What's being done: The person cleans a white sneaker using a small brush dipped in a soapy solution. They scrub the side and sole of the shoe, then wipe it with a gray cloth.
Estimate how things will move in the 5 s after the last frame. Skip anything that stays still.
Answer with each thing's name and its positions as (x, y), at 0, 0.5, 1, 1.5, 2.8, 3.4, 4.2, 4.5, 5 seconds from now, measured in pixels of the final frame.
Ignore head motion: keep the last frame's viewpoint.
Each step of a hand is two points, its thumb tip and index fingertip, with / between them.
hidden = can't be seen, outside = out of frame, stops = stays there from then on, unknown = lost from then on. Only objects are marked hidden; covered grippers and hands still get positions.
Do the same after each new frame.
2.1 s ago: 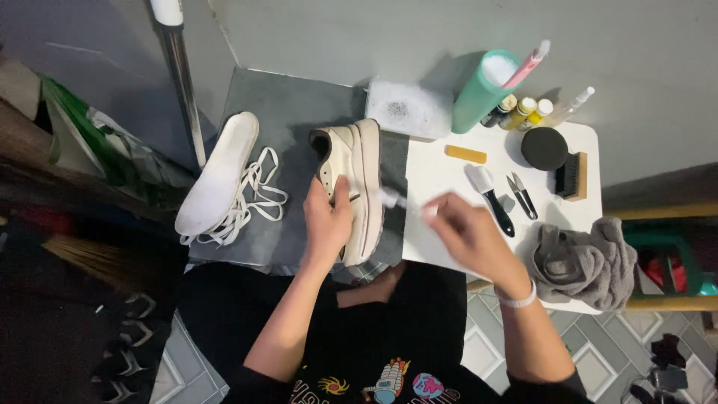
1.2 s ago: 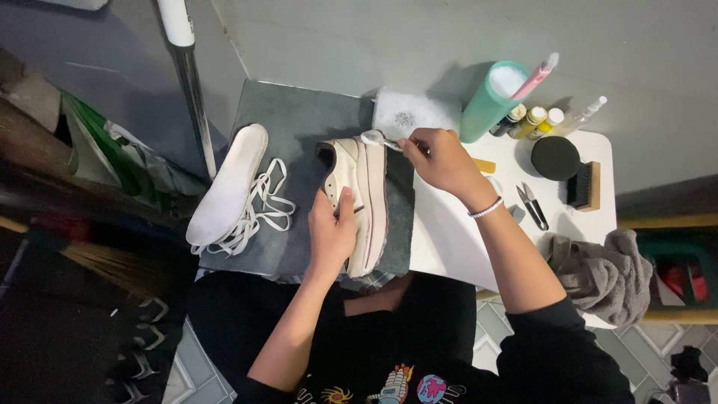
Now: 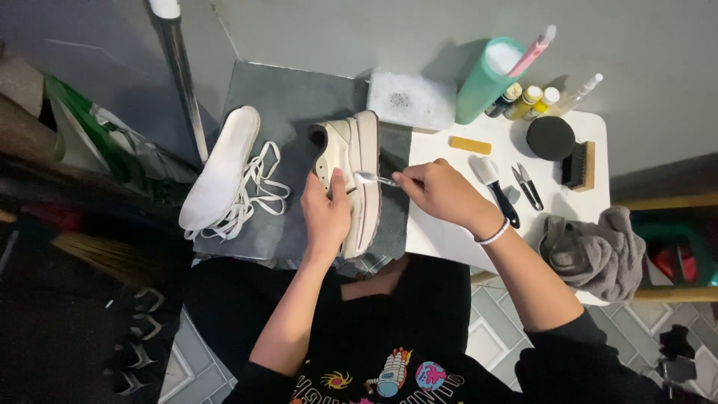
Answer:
small clear toothbrush: (387, 181) (392, 226) (389, 262) (408, 185) (398, 193) (408, 213) (381, 128) (383, 149) (389, 186)
right hand: (400, 175)/(417, 201) (410, 218)/(422, 246) (406, 255)/(418, 282) (422, 187)/(424, 206) (411, 191)/(425, 216) (425, 218)/(426, 234) (399, 122)/(412, 144) (400, 143)/(413, 168) (400, 182)/(417, 210)

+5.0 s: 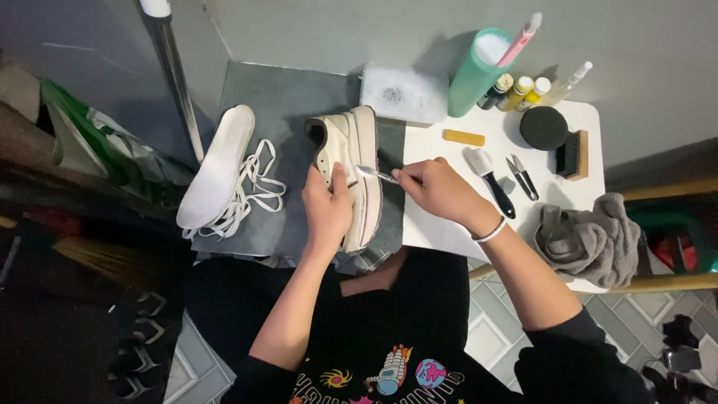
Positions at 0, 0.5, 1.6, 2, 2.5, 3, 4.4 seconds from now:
small clear toothbrush: (387, 177) (394, 208) (392, 127) (373, 122) (372, 150) (377, 174) (406, 191)
right hand: (398, 173)/(416, 200) (409, 202)/(423, 230) (408, 128)/(413, 150) (384, 118)/(403, 141) (388, 149)/(400, 175) (392, 171)/(408, 198) (420, 195)/(423, 213)

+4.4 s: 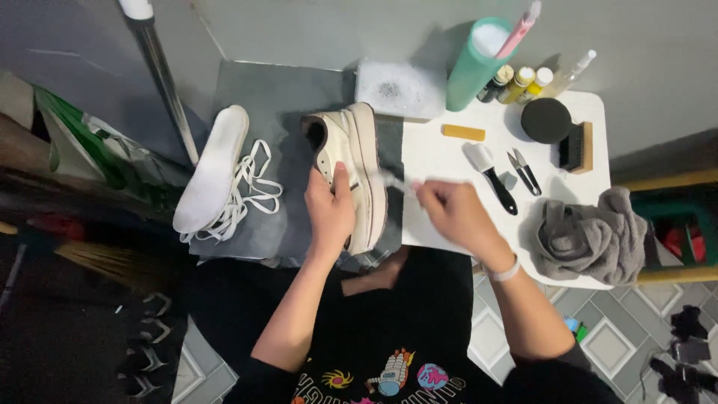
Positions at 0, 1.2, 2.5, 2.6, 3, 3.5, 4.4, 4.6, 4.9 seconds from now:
small clear toothbrush: (406, 187) (389, 189) (387, 116) (373, 105) (361, 105) (369, 124) (381, 180) (386, 191) (386, 223)
right hand: (421, 192)/(424, 210) (403, 185)/(418, 217) (403, 119)/(408, 137) (389, 100)/(399, 123) (377, 99)/(391, 119) (385, 122)/(403, 143) (398, 176)/(421, 200) (402, 185)/(427, 206) (404, 216)/(424, 236)

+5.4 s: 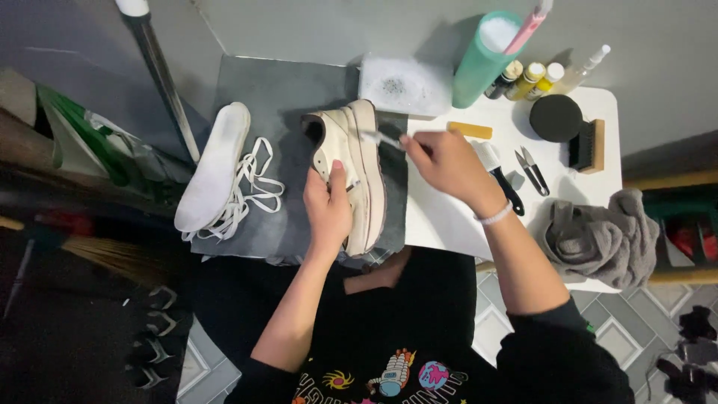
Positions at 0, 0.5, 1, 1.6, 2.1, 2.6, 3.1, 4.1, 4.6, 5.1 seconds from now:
small clear toothbrush: (392, 141) (379, 164) (387, 210) (371, 106) (376, 134) (380, 161) (376, 106) (372, 159) (386, 192) (397, 183)
right hand: (407, 142)/(423, 167) (393, 160)/(409, 187) (406, 202)/(425, 225) (385, 101)/(398, 125) (391, 132)/(400, 158) (394, 159)/(406, 189) (389, 103)/(407, 128) (387, 155)/(406, 185) (403, 187)/(432, 209) (410, 179)/(432, 208)

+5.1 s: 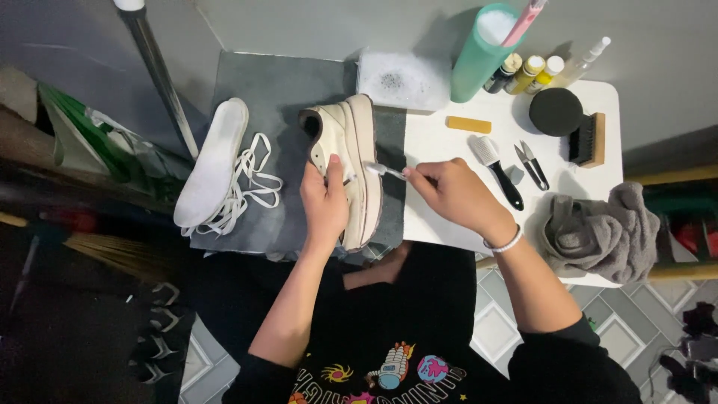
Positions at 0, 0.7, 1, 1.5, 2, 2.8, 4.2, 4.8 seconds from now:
cream-white sneaker: (348, 169) (349, 168) (349, 167) (350, 168) (350, 165) (346, 167) (346, 158) (363, 169)
small clear toothbrush: (396, 174) (422, 179) (427, 113) (413, 114) (405, 123) (402, 131) (423, 177) (410, 205)
left hand: (335, 161)/(325, 143) (335, 160)/(329, 144) (335, 159)/(327, 143) (336, 159)/(328, 142) (335, 159)/(325, 140) (330, 159)/(320, 139) (338, 92)/(332, 120) (367, 120)/(344, 166)
right hand: (410, 171)/(431, 199) (442, 189)/(436, 201) (432, 135)/(429, 135) (419, 134)/(415, 136) (413, 140)/(409, 143) (407, 148)/(405, 149) (431, 196)/(418, 200) (427, 215)/(426, 204)

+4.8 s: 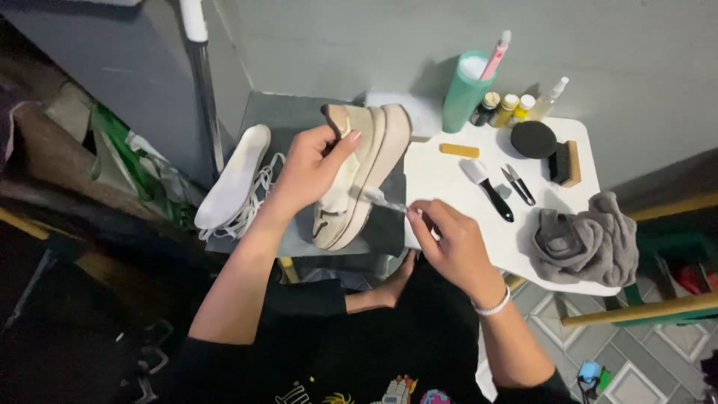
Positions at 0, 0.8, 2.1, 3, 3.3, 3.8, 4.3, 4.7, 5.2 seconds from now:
cream-white sneaker: (357, 171) (348, 170) (326, 173) (299, 148) (301, 149) (291, 145) (300, 146) stops
small clear toothbrush: (395, 205) (385, 212) (378, 248) (426, 141) (419, 111) (424, 127) (401, 111) (402, 115) (409, 120)
left hand: (361, 132)/(342, 168) (333, 158)/(343, 169) (312, 146)/(300, 168) (276, 146)/(269, 133) (283, 150)/(277, 138) (269, 144)/(263, 132) (285, 149)/(276, 136) (289, 149)/(285, 134) (290, 146)/(287, 132)
right hand: (409, 214)/(408, 206) (402, 220)/(400, 216) (392, 254)/(391, 253) (433, 158)/(433, 142) (431, 114)/(429, 112) (440, 133)/(437, 131) (419, 116)/(416, 115) (424, 112)/(423, 115) (419, 144)/(416, 124)

